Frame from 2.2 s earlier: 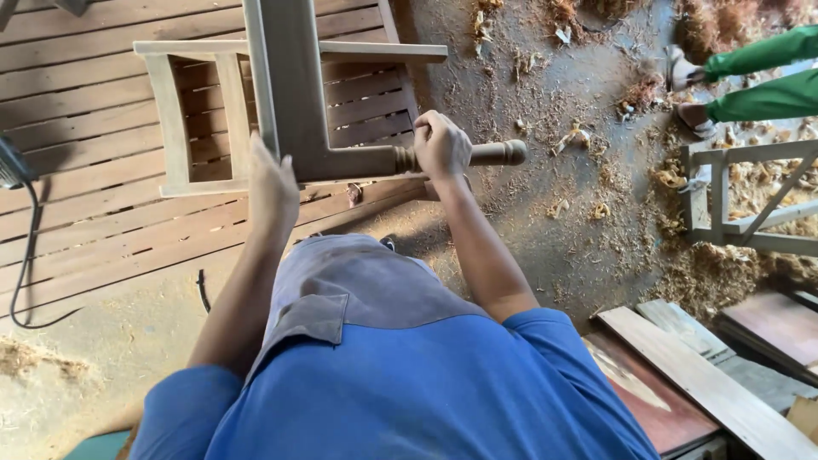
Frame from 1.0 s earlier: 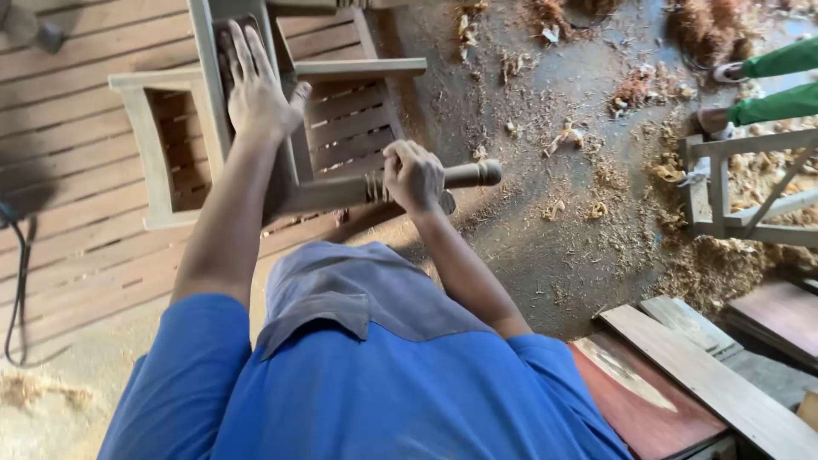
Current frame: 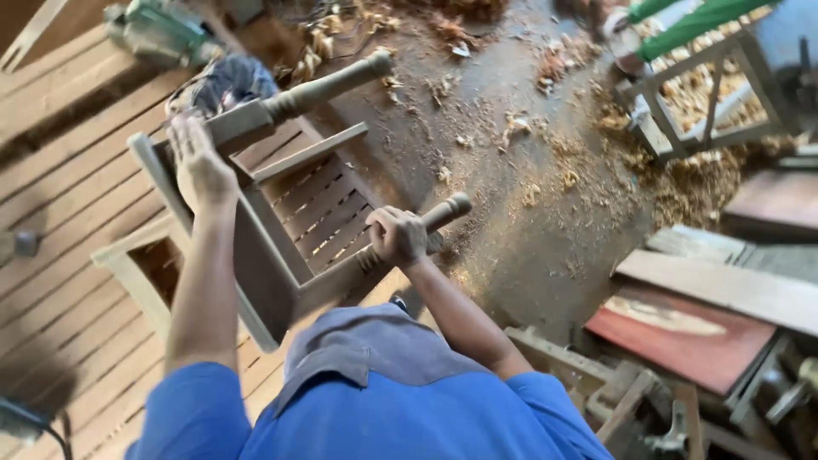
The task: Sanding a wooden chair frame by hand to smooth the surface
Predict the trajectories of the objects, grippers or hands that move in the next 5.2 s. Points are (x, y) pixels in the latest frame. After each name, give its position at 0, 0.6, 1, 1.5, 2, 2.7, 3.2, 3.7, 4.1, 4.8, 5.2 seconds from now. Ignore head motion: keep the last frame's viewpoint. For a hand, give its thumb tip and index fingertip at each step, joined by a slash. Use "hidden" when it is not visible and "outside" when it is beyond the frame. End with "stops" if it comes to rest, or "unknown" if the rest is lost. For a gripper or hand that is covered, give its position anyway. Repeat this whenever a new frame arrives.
wooden chair frame: (249, 230) (257, 232) (249, 235) (218, 223) (241, 238) (247, 248) (225, 226) (235, 237) (240, 258) (219, 239) (265, 225)
brown piece of sandpaper: (187, 130) (180, 130) (198, 197) (235, 255) (170, 146) (198, 180) (254, 284) (261, 304) (302, 350) (275, 374) (224, 378)
left hand: (214, 144)/(194, 114) (207, 144)/(186, 119) (271, 200)/(199, 176) (303, 263)/(240, 243) (233, 144)/(173, 123) (267, 184)/(197, 166) (320, 301)/(262, 274) (289, 315)/(270, 300) (306, 354)/(306, 350) (276, 334)/(243, 316) (213, 348)/(198, 353)
right hand: (376, 220)/(370, 223) (374, 219)/(370, 221) (372, 226)/(367, 227) (365, 221)/(360, 224) (374, 221)/(369, 222) (374, 228)/(368, 232) (367, 224)/(363, 228) (360, 226)/(357, 231) (356, 210)/(348, 211) (357, 284)/(348, 277) (332, 287)/(334, 276)

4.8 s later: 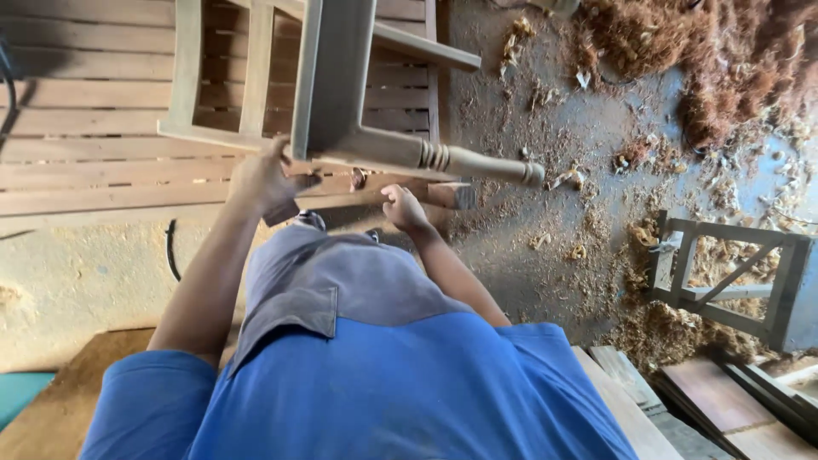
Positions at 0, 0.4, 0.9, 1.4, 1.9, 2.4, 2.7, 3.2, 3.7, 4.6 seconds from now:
wooden chair frame: (326, 64) (353, 93) (323, 105) (327, 67) (341, 83) (324, 76) (321, 60) (327, 54) (330, 66) (338, 58)
brown piece of sandpaper: (281, 210) (214, 182) (205, 189) hidden hidden hidden hidden hidden hidden (372, 96)
left hand: (310, 179)/(295, 141) (227, 150)/(209, 144) (241, 157)/(218, 148) (207, 169)/(201, 158) (209, 178)/(199, 158) (212, 204)/(192, 184) (214, 170)/(172, 163) (193, 114)/(152, 132) (177, 124)/(156, 146) (331, 76)/(307, 51)
right hand: (385, 203)/(383, 192) (363, 189)/(370, 182) (363, 192)/(362, 176) (363, 193)/(366, 187) (393, 180)/(387, 171) (385, 174)/(385, 169) (380, 138)/(385, 155) (380, 117)/(388, 143) (376, 143)/(383, 160) (369, 98)/(369, 71)

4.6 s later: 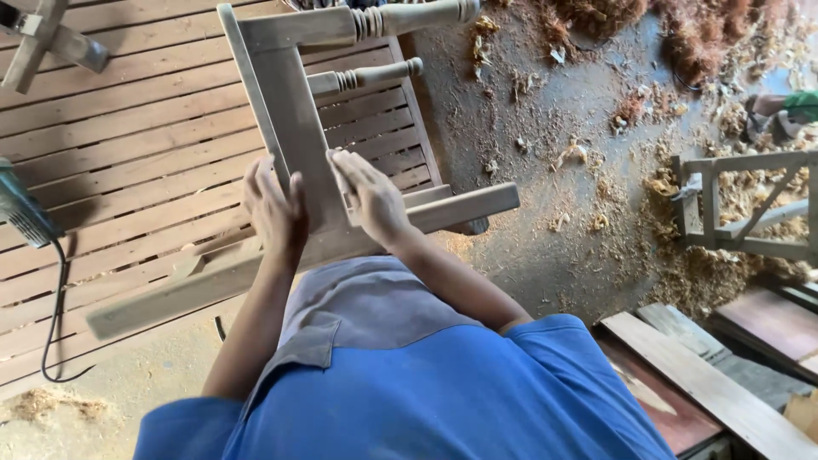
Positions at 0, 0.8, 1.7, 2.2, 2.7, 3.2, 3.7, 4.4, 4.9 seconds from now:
wooden chair frame: (300, 153) (306, 175) hidden hidden (317, 182) (322, 180) (326, 190) (301, 184) (316, 187)
brown piece of sandpaper: (343, 179) (292, 110) (307, 121) (368, 242) (285, 160) (262, 83) (260, 89) (217, 49) (253, 46)
left hand: (300, 175)/(271, 159) (225, 232)/(203, 232) unknown
right hand: (341, 182)/(332, 158) (276, 129)/(272, 96) (292, 138)/(289, 111) (355, 259)/(349, 236) (279, 171)/(268, 156) (245, 100)/(245, 61) (253, 109)/(238, 74) (210, 67)/(207, 36) (238, 55)/(242, 33)

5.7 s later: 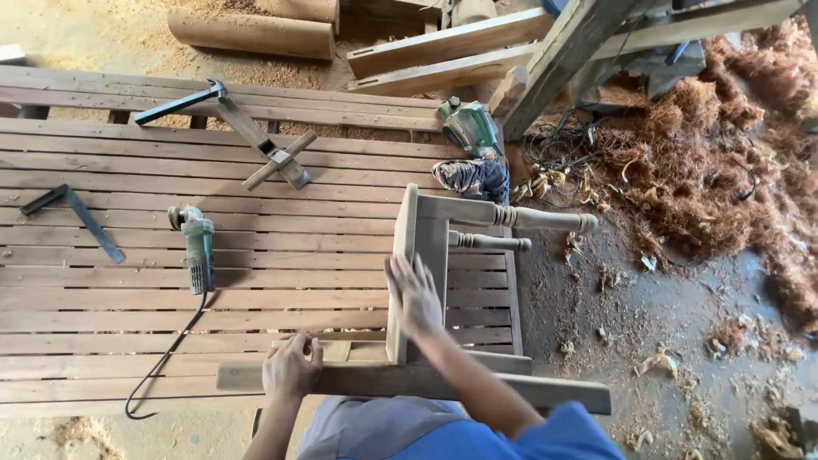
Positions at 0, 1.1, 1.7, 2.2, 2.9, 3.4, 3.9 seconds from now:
wooden chair frame: (424, 287) (428, 294) (428, 296) (429, 303) (441, 295) (438, 315) (440, 315)
brown piece of sandpaper: (404, 272) (419, 195) (420, 213) (429, 267) (438, 375) (425, 257) (454, 375)
left hand: (315, 341)/(307, 345) (320, 340)/(313, 342) (318, 340)/(311, 343) (317, 339)/(313, 343) (330, 343)/(326, 346) (334, 347)/(328, 352) (338, 351)/(331, 352)
right hand: (389, 283)/(382, 257) (414, 199)/(413, 180) (405, 226)/(405, 199) (412, 283)/(413, 256) (433, 390)/(422, 373) (423, 263)/(425, 246) (439, 383)/(447, 362)

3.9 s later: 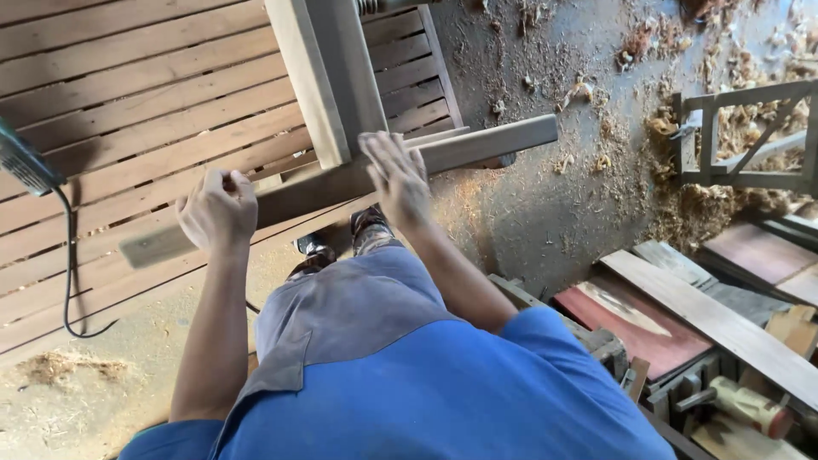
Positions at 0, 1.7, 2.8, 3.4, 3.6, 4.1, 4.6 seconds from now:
wooden chair frame: (343, 89) (312, 104) (299, 99) (310, 94) stops
brown piece of sandpaper: (381, 151) outside outside outside outside outside outside
left hand: (236, 176)/(229, 181) (204, 192)/(207, 201) (193, 199)/(190, 207) (194, 194)/(192, 201) (191, 190)/(191, 200) (190, 188)/(193, 197) (190, 183)/(193, 193)
right hand: (368, 166)/(368, 139) outside outside outside outside outside outside

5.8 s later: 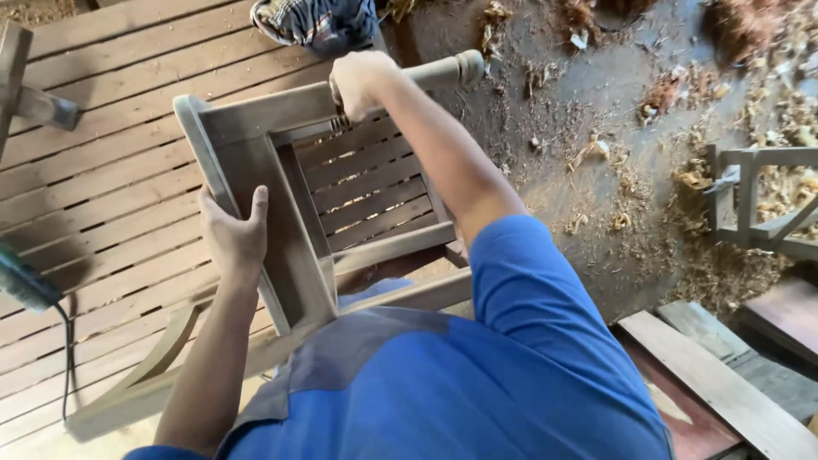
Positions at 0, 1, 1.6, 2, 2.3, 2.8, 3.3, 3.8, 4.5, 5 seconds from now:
wooden chair frame: (281, 236) (284, 239) (281, 238) (281, 247) (286, 250) (283, 247) (283, 241) (285, 238) (289, 247) (298, 268)
brown piece of sandpaper: (339, 100) (353, 111) (337, 93) (345, 95) (347, 155) (376, 99) (358, 98) (352, 86) (340, 67) (358, 187)
left hand: (262, 193)/(214, 187) (256, 195)/(226, 190) (252, 198)/(223, 192) (246, 198)/(222, 196) (251, 200)/(220, 197) (246, 201)/(222, 198) (248, 200)/(223, 196) (252, 195)/(228, 193) (254, 201)/(230, 200) (332, 237)/(293, 191)
right hand: (362, 110)/(350, 110) (360, 127)/(352, 109) (360, 112)/(345, 101) (330, 85)/(319, 68) (353, 151)/(334, 135) (360, 85)/(368, 95) (348, 92)/(357, 98) (344, 81)/(354, 89) (335, 71)/(342, 69) (374, 157)/(352, 164)

